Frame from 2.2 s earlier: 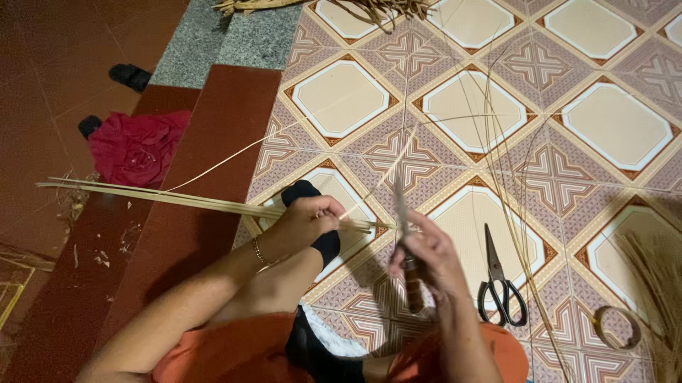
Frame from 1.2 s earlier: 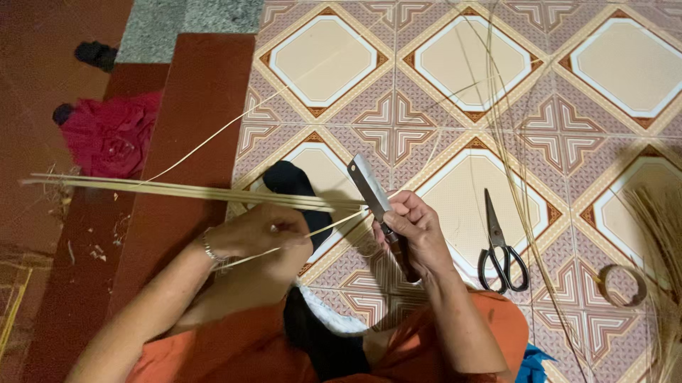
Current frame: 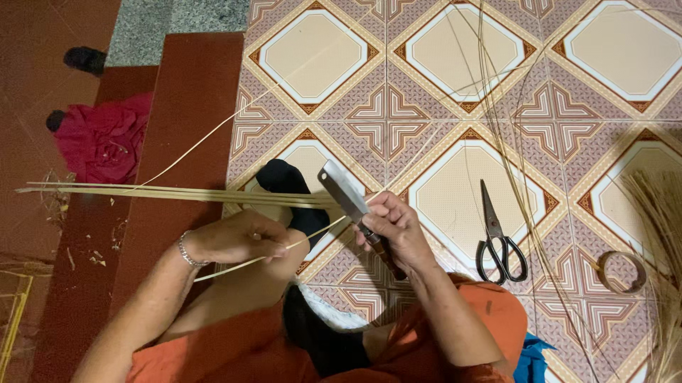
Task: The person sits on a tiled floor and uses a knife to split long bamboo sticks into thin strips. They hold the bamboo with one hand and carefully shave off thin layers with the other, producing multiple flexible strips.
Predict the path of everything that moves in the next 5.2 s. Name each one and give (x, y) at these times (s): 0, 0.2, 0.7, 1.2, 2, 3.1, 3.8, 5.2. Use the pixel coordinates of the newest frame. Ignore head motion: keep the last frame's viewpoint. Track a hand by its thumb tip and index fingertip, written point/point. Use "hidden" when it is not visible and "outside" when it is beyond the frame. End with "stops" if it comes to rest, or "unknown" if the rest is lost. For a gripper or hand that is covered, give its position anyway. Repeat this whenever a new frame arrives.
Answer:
knife with wooden handle: (360, 216) (370, 213) (336, 221) (368, 208) (357, 214) (364, 214) (410, 197) (435, 192)
thin bamboo strip: (341, 219) (342, 217) (321, 228) (306, 230) (316, 225) (318, 226) (305, 223) (287, 230)
left hand: (284, 252)/(272, 258) (276, 258)/(271, 264) (319, 230)/(317, 234) (284, 243)/(281, 248) (316, 232)/(315, 236) (325, 228)/(324, 230) (300, 230)/(305, 230) (309, 227)/(311, 230)
right hand: (366, 216)/(363, 208) (374, 211)/(373, 203) (343, 222)/(341, 218) (372, 205)/(375, 198) (364, 216)/(363, 208) (371, 214)/(373, 208) (416, 194)/(421, 186) (442, 193)/(448, 182)

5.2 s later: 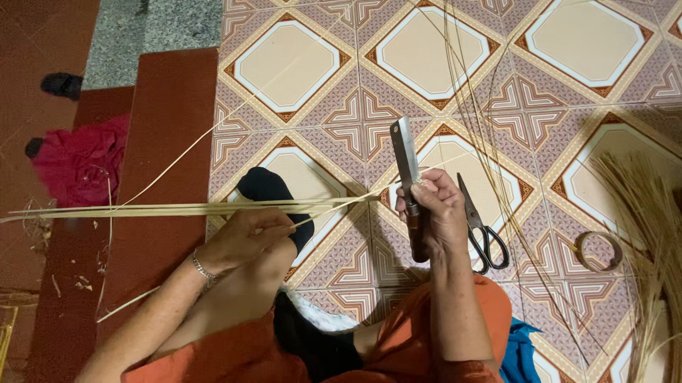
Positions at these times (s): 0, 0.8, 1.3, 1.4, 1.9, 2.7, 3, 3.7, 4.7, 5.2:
knife with wooden handle: (409, 187) (369, 204) (420, 186) (399, 198) (372, 210) (341, 224) (359, 215) (397, 197) (476, 181) (372, 209)
thin bamboo strip: (266, 236) (267, 244) (233, 263) (236, 260) (280, 239) (299, 229) (302, 227) (287, 231) (249, 230) (295, 225)
left hand: (289, 232)/(292, 235) (299, 232)/(300, 236) (285, 223)/(288, 228) (289, 218)/(293, 226) (319, 219)/(318, 227) (319, 224)/(327, 229) (322, 225)/(327, 224) (306, 230)/(313, 226) (286, 207)/(296, 202) (321, 215)/(327, 208)
right hand: (416, 188)/(421, 177) (375, 202)/(377, 194) (421, 181)/(420, 168) (398, 193)/(392, 168) (370, 204)/(368, 197) (344, 220)/(340, 213) (360, 211)/(360, 205) (399, 191)/(402, 185) (480, 176)/(480, 163) (365, 200)/(361, 192)

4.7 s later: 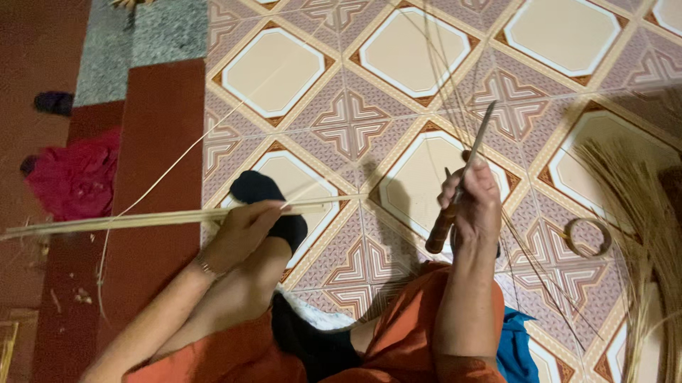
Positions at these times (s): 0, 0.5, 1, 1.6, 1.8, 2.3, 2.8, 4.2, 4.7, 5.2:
knife with wooden handle: (464, 176) (361, 208) (371, 207) (352, 213) (358, 210) (361, 208) (363, 206) (354, 210) (376, 198) (384, 195)
thin bamboo strip: (240, 236) (286, 228) (308, 225) (297, 229) (297, 230) (297, 229) (294, 231) (291, 231) (291, 232) (287, 236)
left hand: (276, 211)/(287, 206) (311, 217)/(317, 210) (313, 228)/(314, 234) (314, 228)/(313, 229) (314, 227)/(312, 228) (316, 231)/(319, 226) (314, 227)/(318, 226) (310, 229)/(315, 228) (305, 229)/(310, 228) (306, 234)/(311, 231)
right hand: (467, 170)/(467, 158) (355, 200)/(350, 193) (368, 201)/(362, 185) (354, 210)/(353, 206) (362, 205)/(363, 204) (360, 204)/(362, 201) (362, 203)/(365, 201) (354, 206)/(356, 203) (377, 194)/(381, 190) (380, 186)/(386, 187)

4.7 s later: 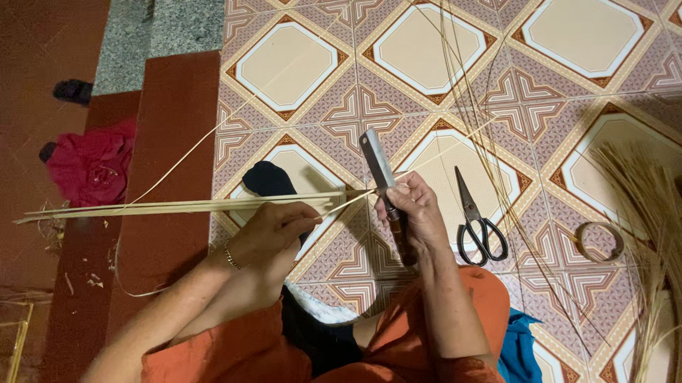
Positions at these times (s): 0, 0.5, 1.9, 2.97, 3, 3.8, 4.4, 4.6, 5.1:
knife with wooden handle: (387, 195) (395, 192) (445, 179) (387, 184) (387, 183) (413, 183) (416, 193) stops
thin bamboo strip: (300, 226) (296, 230) (259, 213) (548, 220) (549, 226) (484, 110) hidden hidden hidden
thin bamboo strip: (223, 120) (223, 120) (223, 120) (223, 120) (223, 120) (223, 120) (223, 120) (225, 128) (232, 132)
left hand: (315, 224)/(320, 223) (315, 229)/(320, 226) (280, 212)/(291, 206) (538, 231)/(548, 229) (537, 236)/(547, 235) (424, 195)/(431, 196) (238, 139)/(227, 122) (238, 147)/(216, 127) (234, 118)/(240, 119)
right hand: (388, 191)/(392, 187) (391, 183)/(396, 184) (448, 168)/(451, 167) (391, 190)/(394, 178) (391, 191)/(394, 178) (409, 181)/(415, 171) (412, 186)/(417, 173) stops

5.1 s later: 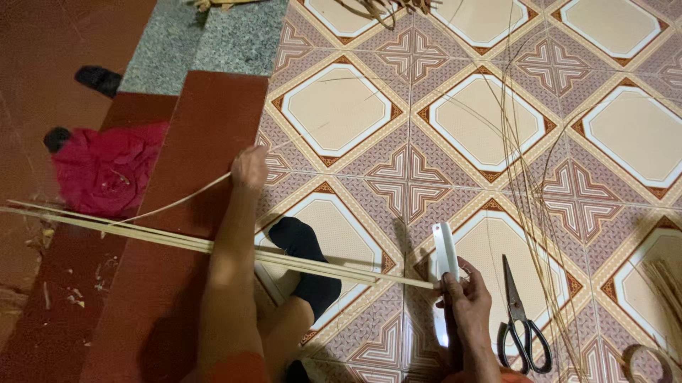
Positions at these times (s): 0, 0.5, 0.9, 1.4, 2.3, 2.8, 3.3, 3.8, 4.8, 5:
knife with wooden handle: (448, 285) (468, 286) (459, 300) (446, 302) (434, 308) (356, 344) (338, 343) (359, 339) (351, 333) (351, 330)
thin bamboo strip: (250, 163) (252, 179) (58, 212) outside (232, 230) (310, 295) (356, 302) (368, 298) (354, 301) (355, 298)
left hand: (259, 154)/(264, 155) (271, 181)/(277, 178) (41, 233)/(36, 238) outside (236, 247)/(238, 245) (293, 310)/(294, 322) (313, 344)/(321, 349) (307, 340)/(308, 343) (316, 340)/(314, 343) (314, 337)/(313, 341)
right hand: (448, 277)/(455, 260) (468, 276)/(475, 260) (458, 286)/(466, 272) (448, 288)/(452, 274) (436, 289)/(435, 270) (355, 335)/(345, 307) (337, 334)/(339, 326) (362, 330)/(366, 325) (355, 329)/(359, 322) (355, 328)/(357, 319)

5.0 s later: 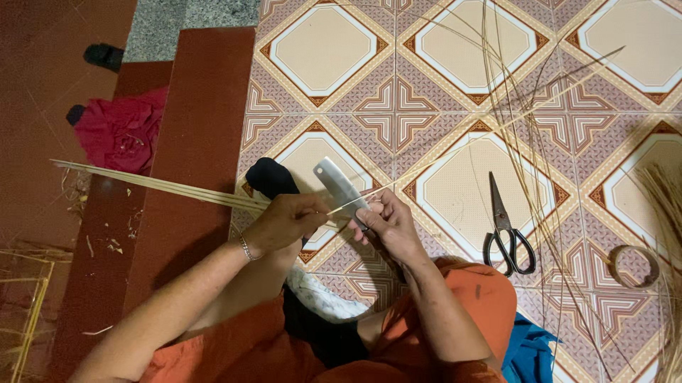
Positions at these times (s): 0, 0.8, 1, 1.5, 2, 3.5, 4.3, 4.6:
knife with wooden handle: (358, 213) (368, 209) (379, 203) (409, 190) (376, 203) (393, 197) (423, 189) (440, 185)
thin bamboo strip: (362, 197) (339, 206) (327, 212) (316, 212) (319, 215) (312, 211) (309, 210) (303, 209)
left hand: (325, 218)/(325, 223) (324, 217)/(326, 217) (320, 218)/(323, 220) (307, 219)/(308, 221) (322, 217)/(323, 218) (317, 215)/(317, 219) (301, 214)/(302, 222) (294, 213)/(293, 221)
right hand: (361, 210)/(362, 204) (368, 203)/(367, 198) (381, 195)/(385, 188) (409, 182)/(413, 177) (374, 198)/(378, 193) (394, 194)/(397, 184) (426, 181)/(428, 172) (442, 177)/(444, 171)

